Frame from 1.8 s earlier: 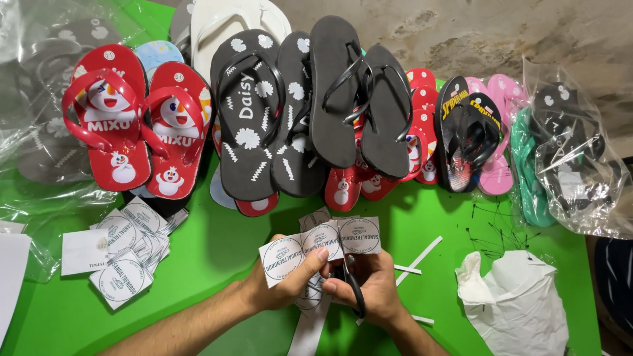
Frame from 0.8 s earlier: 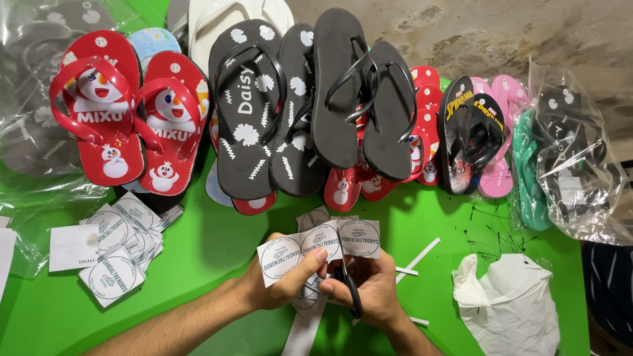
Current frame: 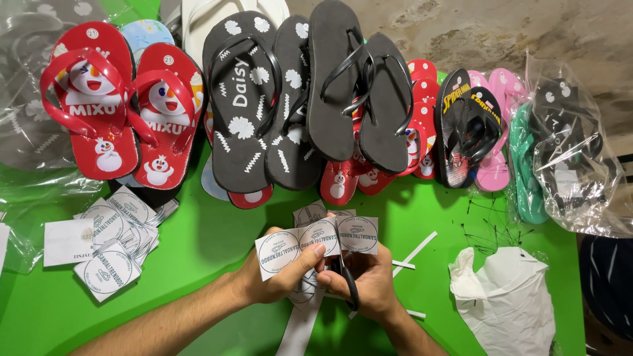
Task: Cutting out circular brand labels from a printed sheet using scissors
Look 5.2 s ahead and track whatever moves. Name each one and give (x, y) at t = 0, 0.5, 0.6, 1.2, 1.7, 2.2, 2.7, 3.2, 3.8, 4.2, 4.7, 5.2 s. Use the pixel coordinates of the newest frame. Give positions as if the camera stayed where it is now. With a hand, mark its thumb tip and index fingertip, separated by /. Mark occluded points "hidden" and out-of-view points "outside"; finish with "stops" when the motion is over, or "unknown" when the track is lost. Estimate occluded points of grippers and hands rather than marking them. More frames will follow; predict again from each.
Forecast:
black-handled scissors: (346, 277) (346, 276) (346, 275) (348, 276) (347, 275) (347, 273) (348, 273) (356, 277) (360, 275) (360, 262) (373, 252) (346, 279)
stack of printed label strips: (316, 242) (317, 242) (317, 241) (318, 242) (318, 242) (319, 243) (300, 246) (281, 244) (283, 243) (304, 256) (316, 226) (311, 215)
square label with round logo: hidden hidden hidden hidden hidden hidden (355, 240) (342, 229) hidden hidden hidden hidden
left hand: (322, 248)/(317, 272) (321, 248)/(318, 270) (322, 247)/(318, 271) (323, 250)/(307, 269) (325, 250)/(308, 267) (325, 250)/(308, 271) (324, 248)/(321, 269) (311, 240)/(313, 266) (312, 241)/(312, 264) (326, 257)/(311, 273) (308, 230)/(293, 256) (308, 228)/(291, 249)
right hand: (320, 275)/(328, 221) (318, 273)/(330, 223) (319, 274)/(330, 221) (322, 274)/(332, 217) (322, 273)/(333, 217) (321, 273)/(333, 215) (323, 270)/(333, 217) (332, 279)/(324, 267) (340, 286)/(333, 247) (331, 260)/(346, 228) (351, 244)/(359, 214) (322, 286)/(318, 234)

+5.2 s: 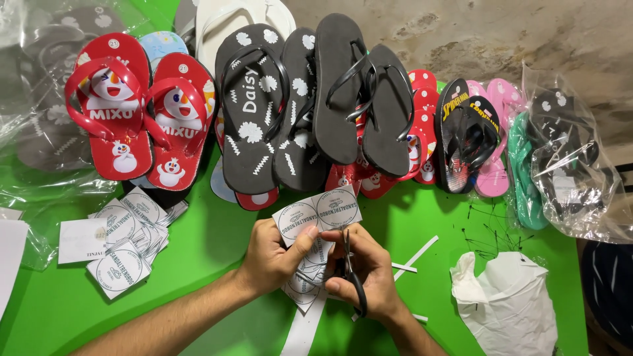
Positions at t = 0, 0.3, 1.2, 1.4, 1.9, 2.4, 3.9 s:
stack of printed label strips: (316, 216) (320, 219) (329, 230) stops
left hand: (314, 229)/(297, 249) (319, 235)/(308, 254) (326, 243)/(325, 258) (325, 243)/(321, 259) (325, 242)/(323, 257) (324, 241)/(313, 258) (324, 241)/(324, 255)
right hand: (328, 283)/(323, 235) (319, 291)/(333, 240) (320, 291)/(329, 247) (320, 290)/(329, 246) (321, 288)/(327, 246) (319, 288)/(329, 257) (319, 289)/(334, 247)

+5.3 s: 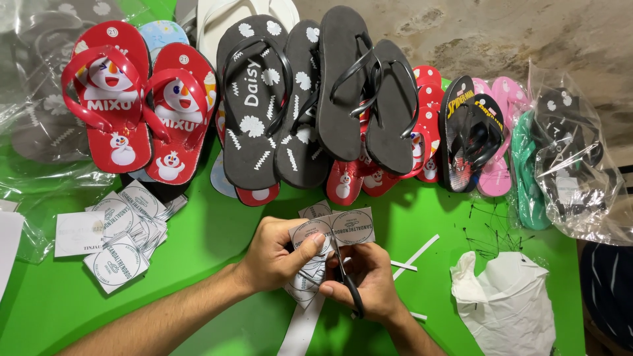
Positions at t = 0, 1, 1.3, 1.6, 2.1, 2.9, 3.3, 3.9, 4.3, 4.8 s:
right hand: (323, 286)/(333, 254) (319, 286)/(339, 270) (317, 287)/(336, 270) (318, 287)/(340, 270) (321, 288)/(336, 260) (318, 287)/(334, 263) (318, 286)/(333, 263) (321, 286)/(334, 260) (320, 284)/(329, 253) (318, 285)/(331, 254)

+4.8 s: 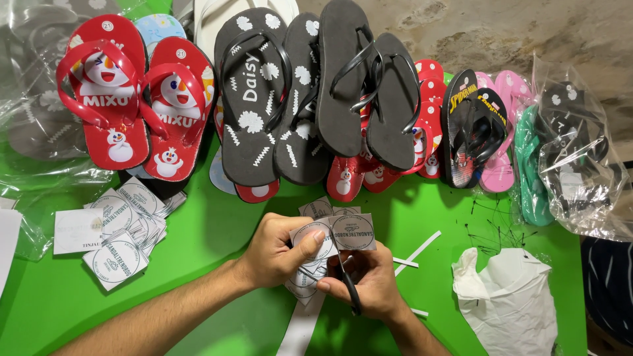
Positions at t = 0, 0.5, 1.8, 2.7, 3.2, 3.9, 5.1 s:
right hand: (318, 282)/(331, 252) (318, 282)/(330, 249) (316, 283)/(329, 254) (317, 282)/(329, 251) (318, 283)/(325, 245) (319, 282)/(327, 243) (320, 283)/(324, 235)

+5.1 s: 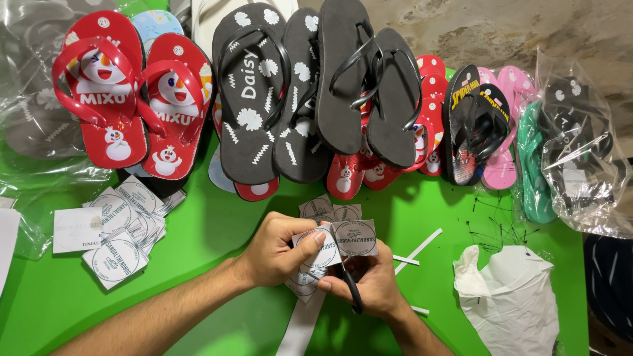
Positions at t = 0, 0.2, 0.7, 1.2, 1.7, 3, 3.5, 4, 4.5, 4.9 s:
black-handled scissors: (348, 277) (347, 276) (347, 277) (372, 262) (366, 298) (406, 239) (409, 239) stops
stack of printed label strips: (326, 242) (324, 243) (316, 246) (312, 230) (318, 240) (312, 245) (314, 249) (320, 255) (342, 267) (320, 294)
square label with round logo: hidden hidden (348, 247) (365, 221) (345, 265) stops
left hand: (323, 234)/(295, 252) (322, 235)/(294, 252) (323, 235)/(293, 250) (306, 224)/(295, 247) (321, 239)/(294, 254) (310, 235)/(279, 254) (309, 239)/(279, 259) (316, 254)/(308, 266) (341, 284)/(345, 289) (329, 275)/(337, 306)
right hand: (320, 281)/(324, 234) (320, 280)/(325, 229) (320, 278)/(323, 233) (356, 281)/(338, 228) (364, 341)/(318, 289) (389, 261)/(411, 251) (413, 265)/(414, 260) (337, 262)/(344, 241) (359, 258)/(365, 250) (331, 283)/(343, 274)

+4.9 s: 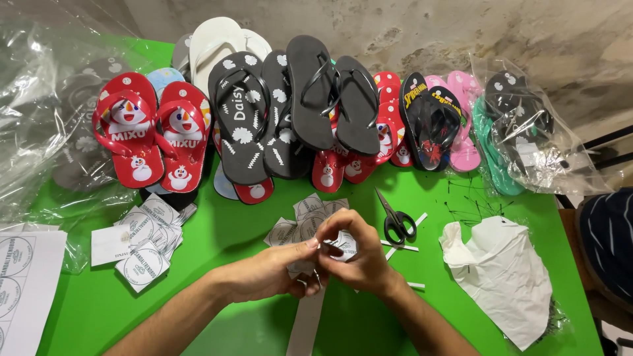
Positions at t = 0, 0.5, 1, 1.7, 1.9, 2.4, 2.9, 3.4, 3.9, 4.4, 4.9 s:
stack of printed label strips: (312, 257) (304, 245) (301, 265) (256, 232) (259, 231) (282, 246) (290, 251) (260, 226) (262, 227) (295, 251) (268, 239)
loose paper label with round logo: hidden hidden hidden hidden hidden hidden hidden (323, 230) (317, 233) (300, 250) (268, 239)
left hand: (317, 240)/(329, 269) (303, 230)/(329, 226) (299, 245)/(322, 218) (255, 236)/(284, 199) (264, 228)/(287, 201) (291, 218)/(317, 227) (287, 214)/(327, 240) (256, 191)/(288, 208) (263, 198)/(288, 208) (302, 225)/(320, 239) (271, 201)/(291, 212)
right hand: (320, 247)/(326, 235) (296, 261)/(305, 247) (293, 262)/(296, 249) (310, 237)/(313, 216) (320, 230)/(324, 224) (298, 263)/(307, 242) (274, 279)/(296, 255) (305, 237)/(314, 213) (314, 235)/(316, 226) (284, 262)/(291, 244) (318, 221)/(327, 210)

